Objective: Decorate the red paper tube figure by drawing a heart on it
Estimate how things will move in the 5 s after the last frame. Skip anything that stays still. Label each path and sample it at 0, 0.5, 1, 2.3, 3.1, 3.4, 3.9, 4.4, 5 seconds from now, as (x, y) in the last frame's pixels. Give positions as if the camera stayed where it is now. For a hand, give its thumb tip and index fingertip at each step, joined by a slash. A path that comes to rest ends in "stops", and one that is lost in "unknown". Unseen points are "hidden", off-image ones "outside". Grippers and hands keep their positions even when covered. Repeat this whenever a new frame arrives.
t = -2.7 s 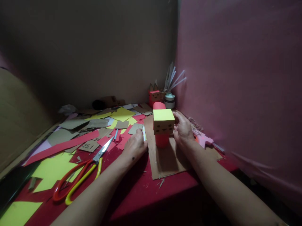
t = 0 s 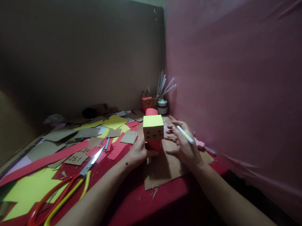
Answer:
red paper tube figure with cardboard head: (153, 133) (150, 130) (125, 119) (126, 121) (125, 121) (126, 121) (126, 119) (126, 118) (117, 114)
white marker with green tip: (184, 134) (179, 135) (163, 137) (156, 150) (156, 146) (158, 141) (158, 142) (157, 142) (156, 145)
left hand: (158, 151)/(158, 135) (161, 150)/(157, 135) (142, 135)/(141, 125) (142, 137)/(140, 131) (141, 136)/(141, 132) (142, 137)/(140, 129) (144, 139)/(142, 132) (144, 138)/(141, 132) (137, 130)/(132, 133)
right hand: (172, 125)/(171, 123) (167, 128)/(165, 127) (145, 128)/(141, 121) (146, 144)/(139, 131) (146, 140)/(141, 132) (147, 136)/(142, 129) (147, 138)/(143, 129) (146, 138)/(140, 131) (143, 141)/(138, 133)

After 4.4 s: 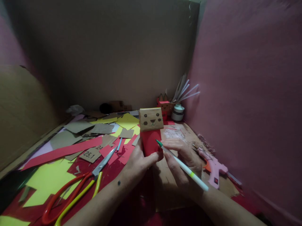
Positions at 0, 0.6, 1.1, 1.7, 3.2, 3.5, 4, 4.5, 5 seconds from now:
red paper tube figure with cardboard head: (151, 131) (139, 126) (148, 131) stops
white marker with green tip: (182, 165) (181, 168) (182, 167) (181, 166) (180, 168) (179, 168) (177, 168) (176, 169) (175, 171)
left hand: (163, 151)/(159, 142) (156, 141)/(149, 142) (163, 149)/(154, 138) (161, 150)/(154, 139) (162, 151)/(151, 140) (161, 153)/(151, 141) (164, 156)/(153, 138) (165, 160)/(153, 137) (164, 159)/(152, 139)
right hand: (168, 154)/(163, 147) (164, 158)/(162, 150) (165, 154)/(164, 147) (164, 154)/(162, 149) (164, 154)/(162, 148) (163, 154)/(161, 148) (162, 156)/(159, 149) (160, 156)/(157, 151) (159, 158)/(154, 157)

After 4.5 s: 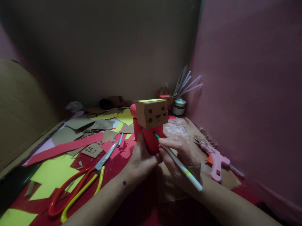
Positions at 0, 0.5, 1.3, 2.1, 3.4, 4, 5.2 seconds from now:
white marker with green tip: (178, 162) (178, 164) (184, 166) (189, 164) (190, 152) (190, 152) (190, 149)
left hand: (167, 153)/(154, 131) (166, 153)/(153, 133) (163, 153)/(157, 134) (169, 151)/(157, 132) (168, 150)/(158, 137) (168, 150)/(157, 134) (171, 151)/(159, 132)
right hand: (162, 150)/(158, 144) (161, 151)/(155, 151) (164, 151)/(160, 156) (168, 149)/(164, 157) (171, 140)/(170, 140) (169, 141)/(168, 140) (173, 136)/(172, 137)

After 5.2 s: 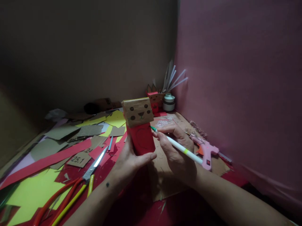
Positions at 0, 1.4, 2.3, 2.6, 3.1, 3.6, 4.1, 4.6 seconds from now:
white marker with green tip: (177, 146) (177, 145) (180, 147) (180, 147) (182, 150) (182, 155) (181, 158) (180, 161)
left hand: (159, 150)/(148, 132) (159, 152)/(146, 134) (158, 152)/(145, 136) (158, 151)/(145, 137) (158, 153)/(146, 137) (159, 152)/(150, 138) (159, 152)/(152, 138) (158, 153)/(153, 140)
right hand: (159, 134)/(158, 135) (161, 136)/(162, 140) (162, 140)/(167, 145) (163, 141)/(168, 148) (163, 144)/(166, 150) (162, 149)/(163, 154) (160, 153)/(160, 158) (160, 156)/(165, 162)

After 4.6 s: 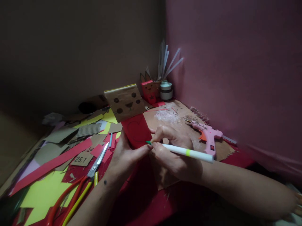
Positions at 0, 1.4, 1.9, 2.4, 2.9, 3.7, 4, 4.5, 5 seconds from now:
white marker with green tip: (179, 150) (181, 149) (184, 145) (182, 146) (178, 144) stops
left hand: (156, 145)/(149, 132) (157, 144)/(145, 128) (158, 147)/(149, 129) (151, 146)/(147, 132) (150, 147)/(147, 131) (150, 149)/(145, 130) (150, 148)/(145, 130) (150, 148)/(142, 131) (151, 149)/(146, 132)
right hand: (157, 148)/(162, 154) (156, 145)/(157, 150) (159, 141)/(159, 146) (156, 139)/(158, 145) (155, 138)/(153, 140) (155, 134)/(155, 136) (156, 134)/(155, 139) (155, 135)/(156, 139) (156, 136)/(156, 141)

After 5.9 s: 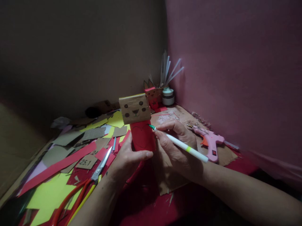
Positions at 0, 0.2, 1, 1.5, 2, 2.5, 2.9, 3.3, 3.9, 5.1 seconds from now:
right hand: (156, 134)/(157, 132) (157, 134)/(157, 132) (156, 136)/(155, 134) (154, 137)/(153, 136) (157, 135)/(157, 134) (158, 135)/(158, 134) (159, 135)/(160, 137) (158, 135)/(160, 137) (159, 135)/(160, 137) (156, 138)/(155, 136)

